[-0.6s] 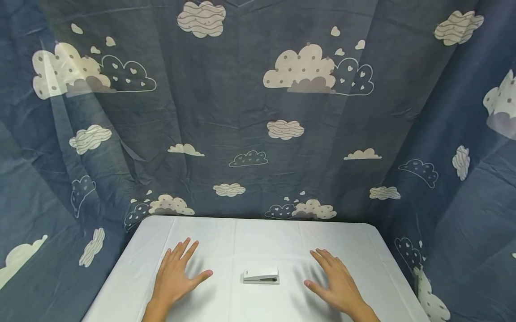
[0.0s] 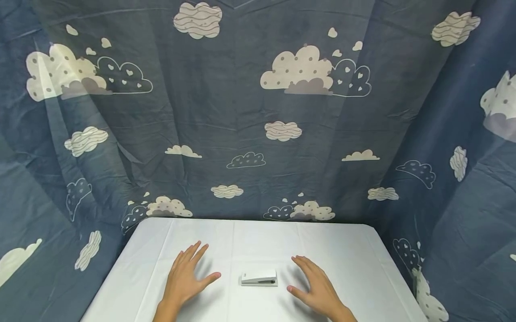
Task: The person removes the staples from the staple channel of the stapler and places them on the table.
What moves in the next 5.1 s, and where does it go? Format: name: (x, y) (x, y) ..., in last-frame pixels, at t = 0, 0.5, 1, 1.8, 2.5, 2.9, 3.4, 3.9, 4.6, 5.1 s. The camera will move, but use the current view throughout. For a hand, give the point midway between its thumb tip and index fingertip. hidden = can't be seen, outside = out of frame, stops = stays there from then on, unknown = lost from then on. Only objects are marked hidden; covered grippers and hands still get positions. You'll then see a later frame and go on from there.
white stapler: (259, 278) (259, 278) (259, 278) (259, 275) (260, 275) (259, 274) (257, 276) (253, 278) (249, 280) (247, 280)
left hand: (222, 257) (235, 259) (251, 263) (268, 270) (273, 272) (272, 271) (268, 268) (257, 267) (245, 266) (237, 271)
right hand: (296, 269) (286, 269) (280, 271) (275, 272) (276, 276) stops

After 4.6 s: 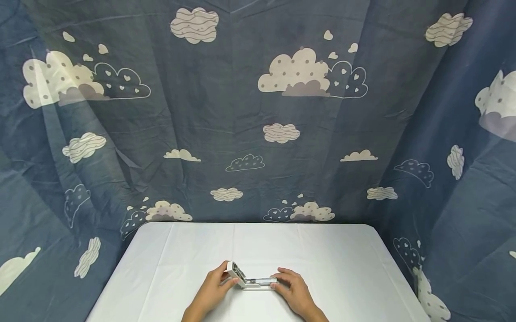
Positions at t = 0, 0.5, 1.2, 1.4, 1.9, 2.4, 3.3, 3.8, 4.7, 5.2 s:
left hand: (246, 268) (239, 273) (233, 279) (232, 280) (231, 280) (231, 268) (262, 280) (263, 282) (265, 280) (267, 279)

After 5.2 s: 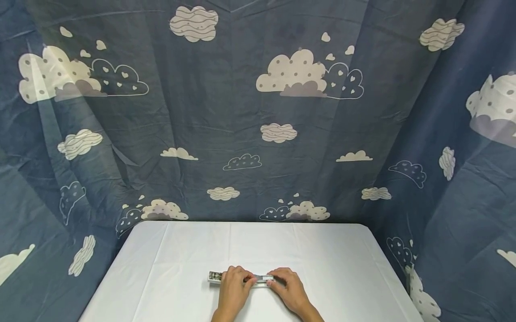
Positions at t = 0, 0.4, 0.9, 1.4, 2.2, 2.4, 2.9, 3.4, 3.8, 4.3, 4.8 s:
silver strip of staples: (259, 278) (258, 278) (257, 278) (253, 276) (245, 268) (242, 266) (230, 262) (216, 262) (206, 264) (198, 270) (196, 275)
left hand: (263, 277) (263, 277) (262, 277) (258, 274) (250, 268) (247, 266) (234, 262) (220, 262) (210, 265) (202, 269) (200, 273)

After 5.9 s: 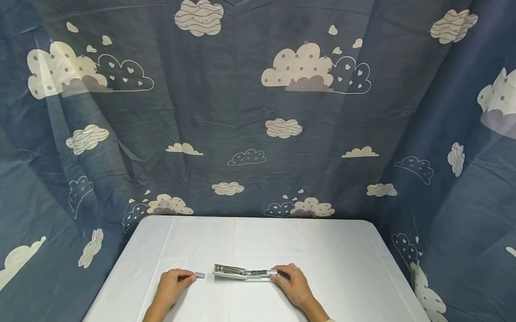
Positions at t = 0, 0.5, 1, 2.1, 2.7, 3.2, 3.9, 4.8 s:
left hand: (204, 275) (203, 276) (202, 277) (233, 256) (264, 262) (276, 267) (276, 274) (275, 273)

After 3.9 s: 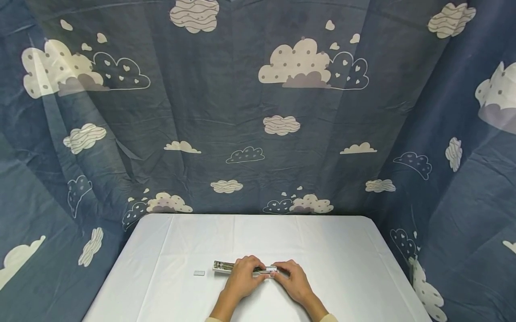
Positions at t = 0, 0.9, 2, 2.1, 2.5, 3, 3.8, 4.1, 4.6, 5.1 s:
silver strip of staples: (271, 269) (271, 269) (273, 270) (273, 270) (273, 269) (272, 270) (266, 269) (261, 265) (250, 258) (236, 253)
left hand: (275, 271) (274, 270) (279, 266) (279, 266) (277, 266) (276, 266) (270, 266) (265, 262) (253, 256) (239, 252)

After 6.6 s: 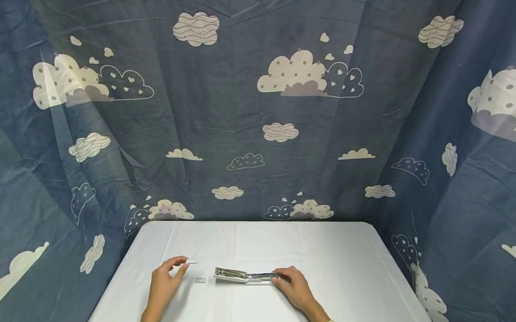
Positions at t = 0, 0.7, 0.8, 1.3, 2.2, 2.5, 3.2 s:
silver strip of staples: (192, 261) (183, 270) (183, 271) (184, 275) (187, 278) stops
left hand: (195, 260) (188, 267) (188, 268) (189, 272) (190, 276) stops

